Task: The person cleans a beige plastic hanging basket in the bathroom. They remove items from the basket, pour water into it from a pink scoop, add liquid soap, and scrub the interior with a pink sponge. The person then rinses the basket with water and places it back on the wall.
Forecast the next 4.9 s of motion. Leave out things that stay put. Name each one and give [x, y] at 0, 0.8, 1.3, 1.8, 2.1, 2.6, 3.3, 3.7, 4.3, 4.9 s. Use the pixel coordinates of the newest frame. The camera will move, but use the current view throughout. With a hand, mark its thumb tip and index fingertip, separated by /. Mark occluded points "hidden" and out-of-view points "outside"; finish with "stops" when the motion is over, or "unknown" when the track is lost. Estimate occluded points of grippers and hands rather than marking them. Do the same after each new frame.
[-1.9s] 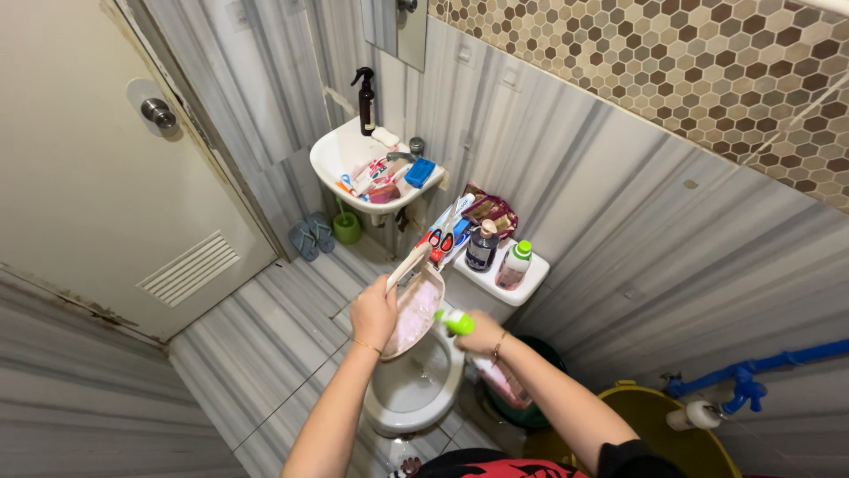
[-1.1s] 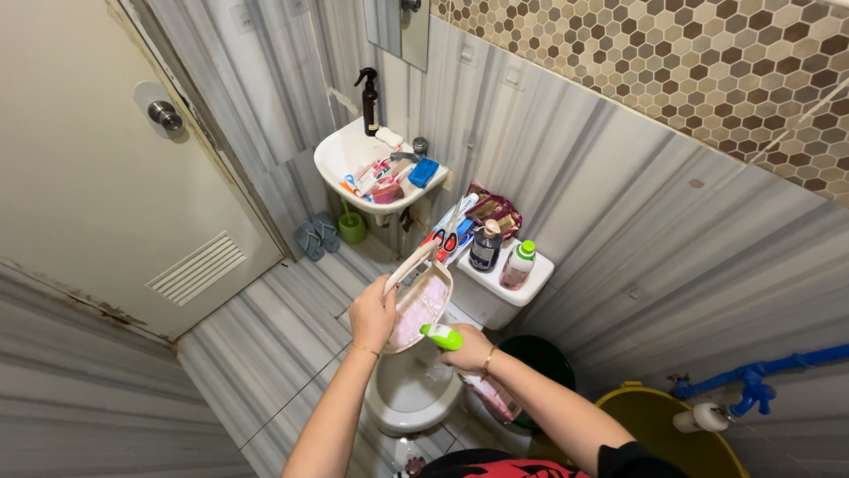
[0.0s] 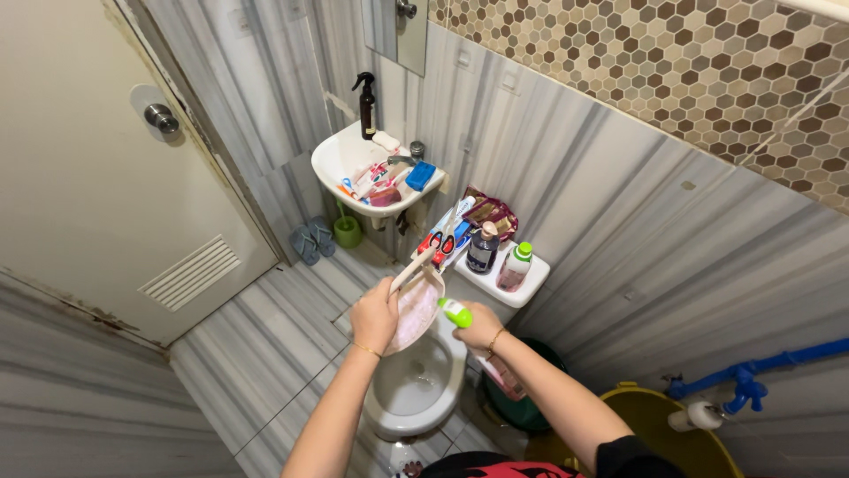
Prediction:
beige plastic hanging basket: [414, 309] [408, 294] [395, 314] [393, 289] [394, 284] [387, 284] [390, 283] [402, 301] [427, 307] [432, 304]
pink spray bottle with green trigger: [491, 357] [499, 361] [503, 370] [489, 378] [488, 379] [494, 355] [495, 365] [501, 361] [518, 348] [569, 235]
left hand: [395, 290]/[394, 283] [405, 296]/[404, 283] [367, 263]/[363, 263] [365, 224]/[364, 224] [364, 215]/[364, 214] [358, 212]/[357, 211] [366, 217]/[364, 215] [398, 253]/[392, 250] [409, 271]/[400, 271] [417, 278]/[409, 279]
right hand: [455, 333]/[454, 316] [463, 333]/[466, 326] [472, 347]/[463, 333] [455, 351]/[453, 343] [450, 355]/[449, 344] [461, 321]/[462, 315] [460, 342]/[455, 332] [466, 341]/[456, 327] [487, 336]/[474, 317] [554, 224]/[561, 223]

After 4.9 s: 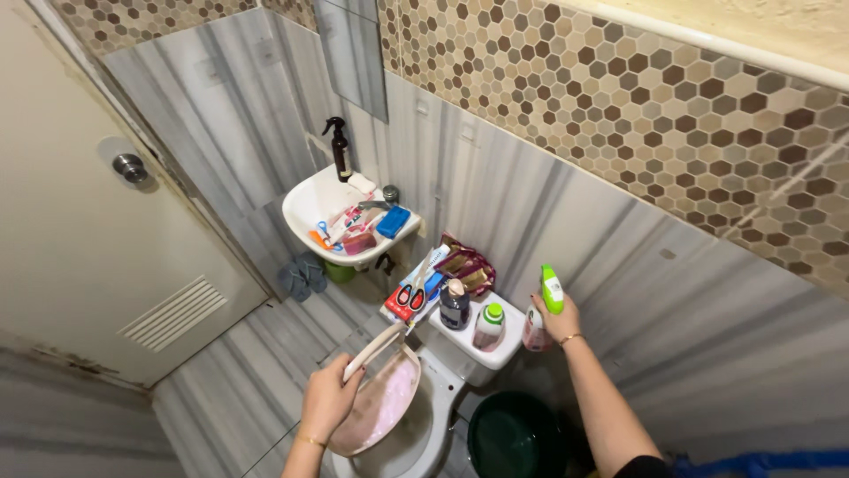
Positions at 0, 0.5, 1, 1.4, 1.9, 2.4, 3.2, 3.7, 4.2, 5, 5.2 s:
beige plastic hanging basket: [378, 400] [382, 392] [382, 382] [372, 389] [352, 383] [295, 331] [229, 266] [217, 283] [221, 271] [280, 350] [310, 388]
pink spray bottle with green trigger: [543, 317] [513, 291] [496, 292] [496, 297] [492, 289] stops
pink sponge: [358, 242] [358, 242] [358, 242] [358, 242] [358, 242] [358, 242] [354, 225] [356, 229] [350, 218] [319, 384] [327, 388]
left hand: [363, 368]/[355, 368] [360, 368]/[353, 369] [359, 367]/[352, 368] [352, 366]/[347, 365] [331, 354]/[328, 353] [275, 297]/[271, 298] [210, 256]/[210, 256] [194, 276]/[195, 275] [203, 271]/[202, 272] [284, 314]/[279, 312] [333, 332]/[324, 330]
right hand: [532, 295]/[542, 294] [502, 288]/[510, 270] [496, 293]/[495, 269] [503, 299]/[499, 273] [522, 278]/[522, 256] [383, 239]/[378, 228] [332, 220]/[332, 218] [335, 220]/[336, 217] [332, 211]/[332, 207] [293, 377]/[290, 374] [316, 350]/[311, 343]

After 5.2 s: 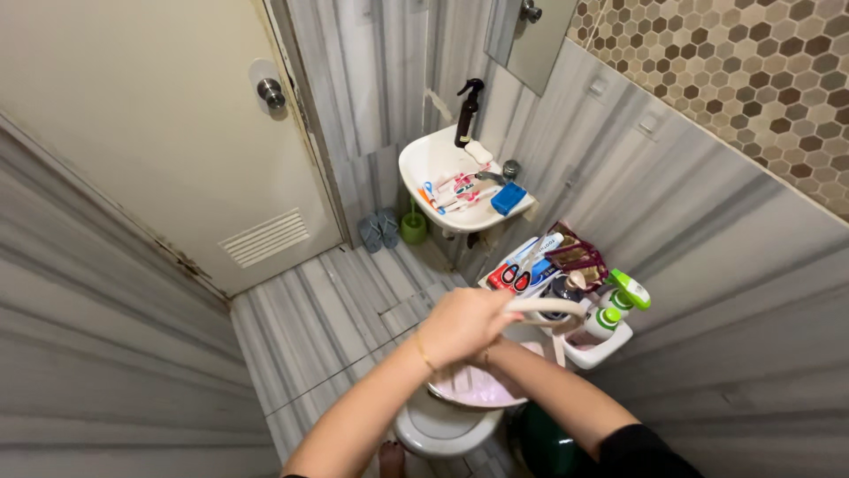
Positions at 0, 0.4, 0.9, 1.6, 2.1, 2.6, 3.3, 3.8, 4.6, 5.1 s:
beige plastic hanging basket: [488, 372] [493, 370] [469, 394] [457, 419] [477, 400] [468, 368] [456, 349] [467, 357] [477, 362] [478, 363]
pink sponge: [429, 360] [442, 372] [460, 389] [452, 420] [457, 399] [440, 367] [424, 328] [449, 323] [444, 352] [455, 343]
left hand: [521, 321]/[506, 315] [537, 346]/[518, 338] [492, 355]/[470, 351] [474, 371]/[466, 367] [435, 377]/[405, 350] [430, 356]/[398, 341] [411, 335]/[393, 313] [425, 338]/[410, 314] [431, 342]/[416, 317] [435, 342]/[420, 317]
right hand: [445, 326]/[439, 318] [476, 365]/[470, 350] [462, 395]/[454, 385] [457, 451]/[446, 431] [461, 429]/[458, 418] [446, 396]/[444, 381] [429, 342]/[421, 336] [448, 336]/[442, 333] [455, 363]/[447, 360] [465, 354]/[455, 348]

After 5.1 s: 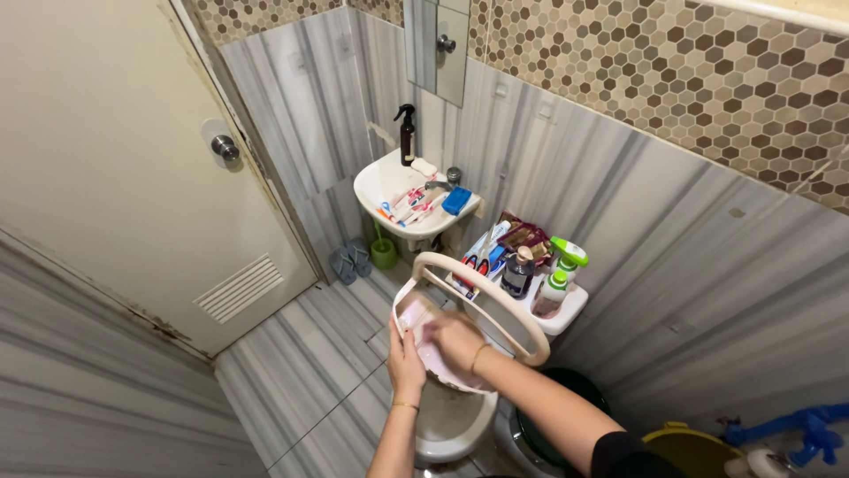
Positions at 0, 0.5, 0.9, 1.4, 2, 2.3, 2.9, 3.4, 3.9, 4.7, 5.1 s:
beige plastic hanging basket: [450, 340] [447, 331] [453, 342] [453, 338] [437, 326] [440, 330] [450, 327] [453, 328] stops
pink sponge: [430, 331] [438, 318] [431, 308] [423, 295] [427, 318] [426, 307] [424, 283] [423, 292] [415, 310] [416, 316] [419, 316]
left hand: [408, 328]/[392, 311] [405, 324]/[390, 307] [408, 323]/[394, 306] [414, 327]/[398, 310] [393, 320]/[377, 302] [401, 322]/[384, 305] [408, 317]/[390, 299] [410, 318]/[391, 300] [406, 319]/[391, 301] [412, 324]/[394, 304] [416, 323]/[398, 303]
right hand: [438, 336]/[429, 333] [436, 335]/[428, 332] [409, 327]/[407, 323] [425, 298]/[423, 295] [431, 322]/[425, 321] [413, 319]/[406, 316] [419, 298]/[414, 290] [427, 293]/[422, 293] [419, 315]/[420, 308] [423, 316]/[423, 314] [425, 313]/[426, 311]

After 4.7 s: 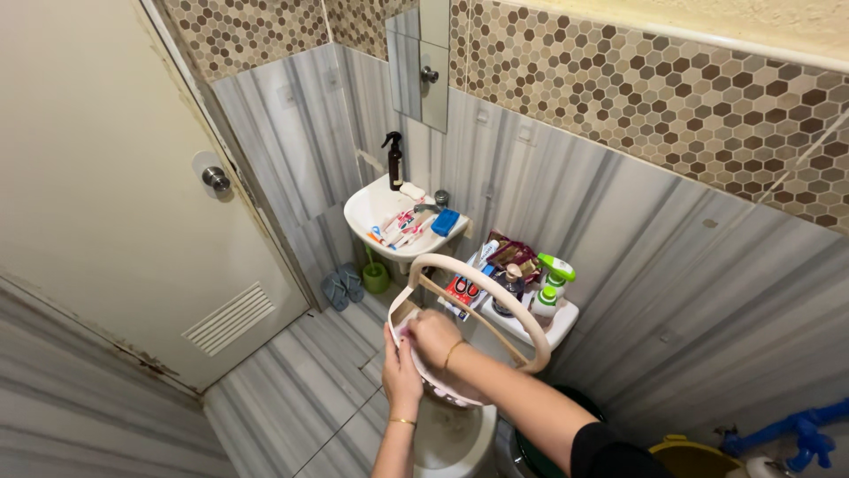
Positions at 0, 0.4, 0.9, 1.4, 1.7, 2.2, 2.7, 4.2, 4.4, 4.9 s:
beige plastic hanging basket: [444, 347] [449, 348] [446, 342] [442, 343] [438, 339] [431, 335] [434, 343] [414, 338] [413, 343] [420, 344]
pink sponge: [407, 333] [410, 333] [430, 321] [417, 335] [428, 318] [429, 309] [417, 366] hidden hidden [426, 342]
left hand: [405, 341]/[385, 323] [408, 340]/[389, 322] [403, 337]/[386, 319] [400, 339]/[382, 321] [397, 337]/[379, 321] [387, 339]/[372, 322] [390, 340]/[376, 323] [372, 341]/[357, 334] [371, 343]/[357, 338] [380, 343]/[363, 331]
right hand: [415, 333]/[415, 331] [417, 330]/[417, 328] [429, 330]/[426, 328] [420, 335]/[422, 334] [421, 322]/[426, 321] [418, 314]/[414, 306] [420, 365]/[412, 364] [444, 353]/[444, 349] [448, 368]/[451, 363] [429, 350]/[426, 348]

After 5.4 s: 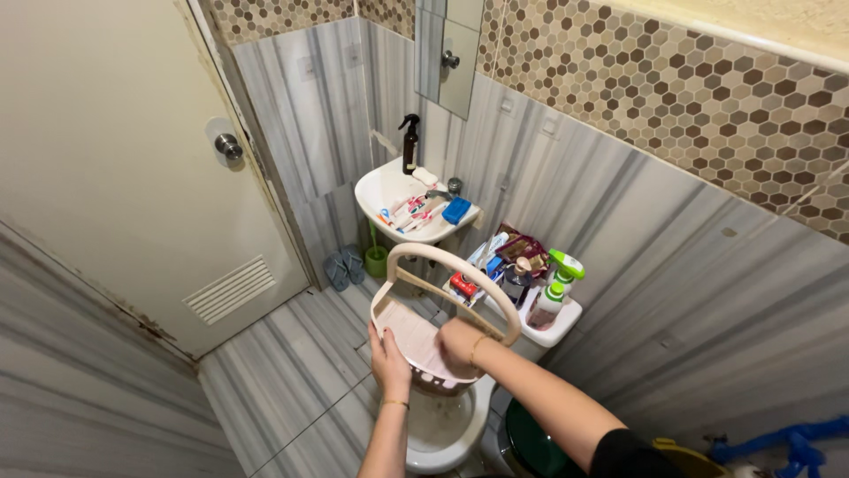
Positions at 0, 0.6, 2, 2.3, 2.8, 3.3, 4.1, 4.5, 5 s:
beige plastic hanging basket: [427, 335] [425, 327] [417, 325] [422, 328] [425, 328] [430, 328] [420, 320] stops
pink sponge: [439, 339] [436, 334] [408, 343] [416, 319] [414, 316] [413, 349] [420, 340] [431, 333] [418, 336]
left hand: [386, 328]/[371, 317] [386, 327]/[368, 314] [376, 323]/[362, 313] [379, 325]/[364, 312] [383, 322]/[370, 308] [388, 322]/[371, 308] [377, 318]/[360, 305] stops
right hand: [441, 359]/[444, 358] [440, 350]/[435, 350] [421, 354]/[407, 345] [421, 337]/[413, 331] [421, 338]/[407, 331] [416, 350]/[406, 342] [429, 348]/[427, 332] [433, 344]/[428, 325] [424, 353]/[417, 331]

